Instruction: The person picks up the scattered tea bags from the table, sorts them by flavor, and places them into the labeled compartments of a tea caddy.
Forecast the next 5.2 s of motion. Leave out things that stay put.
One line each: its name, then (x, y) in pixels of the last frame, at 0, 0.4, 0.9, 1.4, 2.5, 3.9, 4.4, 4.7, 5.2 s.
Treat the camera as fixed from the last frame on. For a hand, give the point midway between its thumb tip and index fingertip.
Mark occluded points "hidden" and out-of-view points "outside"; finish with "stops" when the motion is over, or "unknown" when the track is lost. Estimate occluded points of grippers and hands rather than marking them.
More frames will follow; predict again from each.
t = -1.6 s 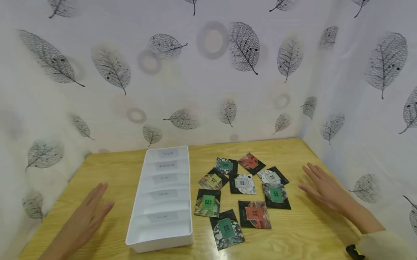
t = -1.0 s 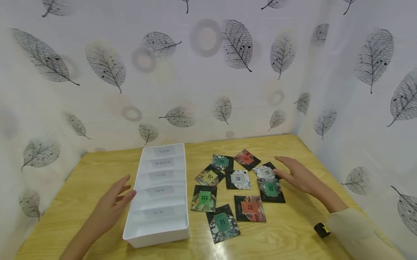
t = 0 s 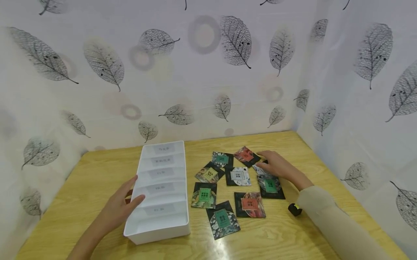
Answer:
red and black tea bag: (246, 157) (246, 156) (245, 156) (245, 155) (251, 152) (198, 180) (174, 195) (167, 201) (162, 216)
right hand: (256, 159) (250, 155) (246, 155) (246, 154) (253, 143) (200, 168) (179, 184) (172, 197) (171, 218)

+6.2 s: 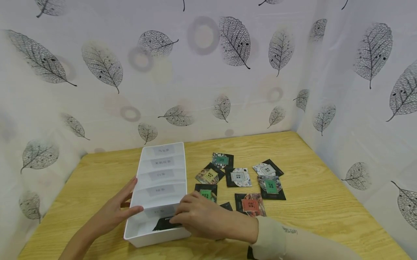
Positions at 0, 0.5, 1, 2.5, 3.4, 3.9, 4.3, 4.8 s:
red and black tea bag: (250, 205) (250, 205) (250, 205) (243, 205) (245, 202) (245, 202) (239, 213) (237, 218)
right hand: (175, 225) (197, 199) (237, 185) (246, 205) (244, 198) (247, 203) (251, 196) (241, 213)

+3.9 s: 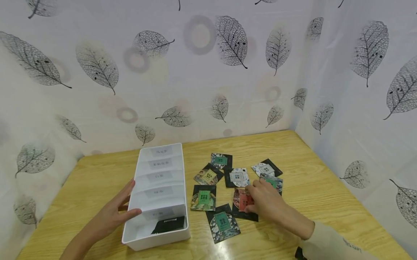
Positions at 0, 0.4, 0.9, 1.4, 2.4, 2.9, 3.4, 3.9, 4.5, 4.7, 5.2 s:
red and black tea bag: (244, 204) (238, 214) (236, 219) (236, 218) (232, 185) (197, 188) (158, 215) (157, 229) (163, 226) (164, 226) (169, 226)
right hand: (246, 203) (250, 196) (240, 214) (243, 218) (239, 175) (204, 181) (168, 217) (161, 233) (172, 233) (173, 232) (184, 219)

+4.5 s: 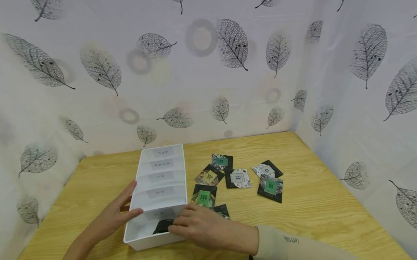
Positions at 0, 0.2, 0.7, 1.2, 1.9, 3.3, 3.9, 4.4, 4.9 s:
right hand: (173, 233) (174, 231) (185, 219) (218, 188) (267, 170) (273, 186) (276, 183) (281, 180) (281, 178)

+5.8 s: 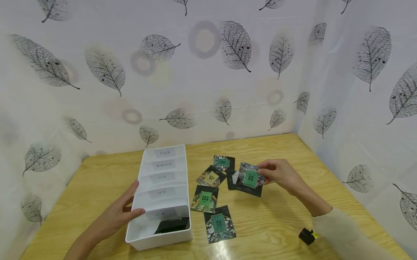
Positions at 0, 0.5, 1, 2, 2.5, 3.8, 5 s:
green and black tea bag: (250, 179) (219, 177) (186, 175) (167, 205) (168, 204) (174, 203) (174, 203)
right hand: (257, 170) (226, 166) (192, 168) (173, 207) (179, 207) (239, 161) (266, 173)

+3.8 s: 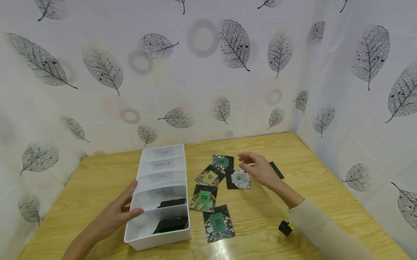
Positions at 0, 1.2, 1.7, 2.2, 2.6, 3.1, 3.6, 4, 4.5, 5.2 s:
white and black tea bag: (275, 170) (270, 174) (270, 178) (270, 178) (272, 178) (271, 177) (266, 169) (254, 166) (225, 166) (171, 162)
right hand: (238, 160) (265, 172) (269, 175) (267, 171) (270, 175) (271, 170) (271, 162) (261, 159) (232, 157) (179, 158)

